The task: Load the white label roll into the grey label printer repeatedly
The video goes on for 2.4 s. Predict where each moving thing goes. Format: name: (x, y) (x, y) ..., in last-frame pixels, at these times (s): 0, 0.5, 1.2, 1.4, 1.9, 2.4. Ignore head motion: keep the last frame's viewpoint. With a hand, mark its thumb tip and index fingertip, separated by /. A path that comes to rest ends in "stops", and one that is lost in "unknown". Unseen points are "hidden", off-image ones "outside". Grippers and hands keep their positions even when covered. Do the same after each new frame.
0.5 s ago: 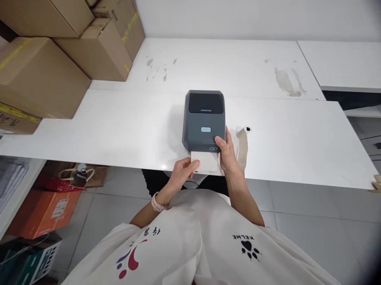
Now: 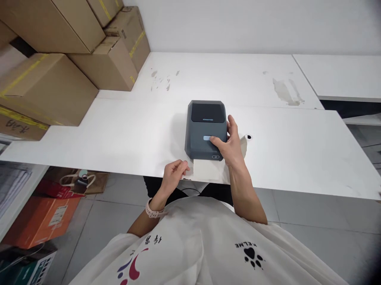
grey label printer: (207, 130) (207, 128) (206, 108) stops
white label roll: hidden hidden (205, 124) (203, 124) (244, 100) (240, 110)
left hand: (187, 160)/(188, 172) (191, 153)/(184, 137) (191, 130)/(188, 123) stops
right hand: (211, 135)/(228, 112) (221, 151)/(228, 135) (210, 89)/(213, 65) (198, 124)/(194, 113) (235, 119)/(233, 81) (239, 117)/(244, 100)

